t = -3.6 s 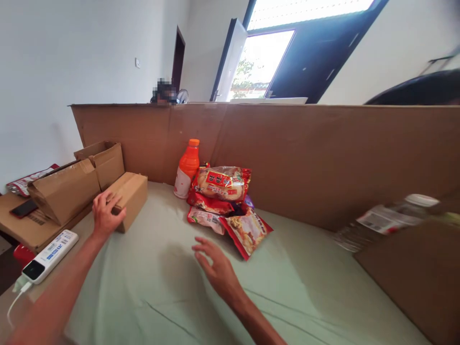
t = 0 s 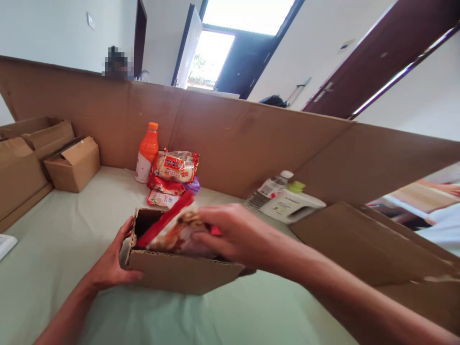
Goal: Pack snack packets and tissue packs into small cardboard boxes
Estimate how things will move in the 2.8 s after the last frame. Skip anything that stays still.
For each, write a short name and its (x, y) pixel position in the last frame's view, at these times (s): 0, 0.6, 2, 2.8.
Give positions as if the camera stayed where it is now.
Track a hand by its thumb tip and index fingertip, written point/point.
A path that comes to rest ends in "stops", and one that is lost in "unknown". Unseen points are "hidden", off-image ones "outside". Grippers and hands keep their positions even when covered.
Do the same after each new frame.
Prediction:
oblong cardboard box with torn flaps: (183, 261) (184, 257) (160, 249) (100, 227)
left hand: (143, 279)/(132, 218) (144, 270)/(135, 223) (147, 252)/(150, 227) (73, 253)/(74, 237)

